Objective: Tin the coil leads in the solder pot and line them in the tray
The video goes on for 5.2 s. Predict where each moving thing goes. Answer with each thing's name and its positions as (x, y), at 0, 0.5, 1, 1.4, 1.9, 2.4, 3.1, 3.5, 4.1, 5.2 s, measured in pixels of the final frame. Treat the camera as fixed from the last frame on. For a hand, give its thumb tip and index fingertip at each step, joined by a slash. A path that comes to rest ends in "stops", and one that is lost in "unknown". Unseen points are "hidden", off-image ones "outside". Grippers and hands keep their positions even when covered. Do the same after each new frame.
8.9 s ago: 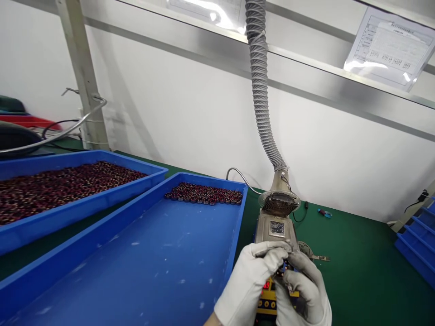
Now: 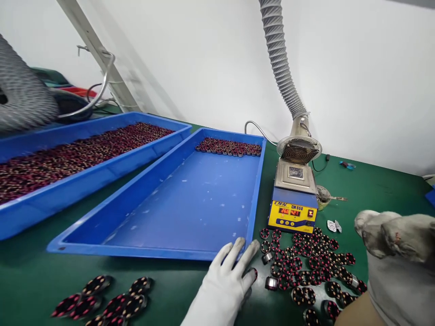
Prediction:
ring coil with red and copper windings: hidden (301, 200) (299, 190) (295, 190) (296, 198) (287, 192) (277, 193) (286, 191) (282, 193) (277, 198)
left hand: (255, 287)/(254, 276) (286, 206)/(297, 195) (293, 200)/(296, 183) (283, 200)/(289, 180) (295, 199)/(294, 187) (285, 198)/(298, 180) (263, 179)/(267, 180) (291, 204)/(302, 182) (274, 192)/(279, 191) (278, 175)/(285, 176)

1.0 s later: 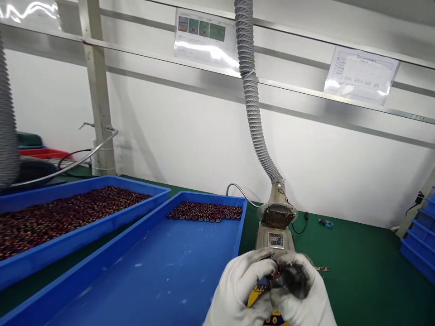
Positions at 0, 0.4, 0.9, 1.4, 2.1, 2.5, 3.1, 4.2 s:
ring coil with red and copper windings: (275, 275) (273, 276) (273, 287) (265, 278) (256, 282) (264, 278) (261, 281) (255, 290)
left hand: (271, 288)/(273, 266) (262, 289)/(267, 263) (272, 289)/(272, 272) (263, 288)/(273, 266) (242, 268)/(246, 268) (269, 295)/(276, 267) (252, 283)/(257, 281) (256, 262)/(262, 260)
right hand: (269, 284)/(274, 266) (266, 286)/(272, 276) (297, 267)/(289, 277) (262, 280)/(262, 264) (261, 279)/(259, 270) (271, 275)/(260, 267) (266, 280)/(263, 265) (251, 298)/(256, 302)

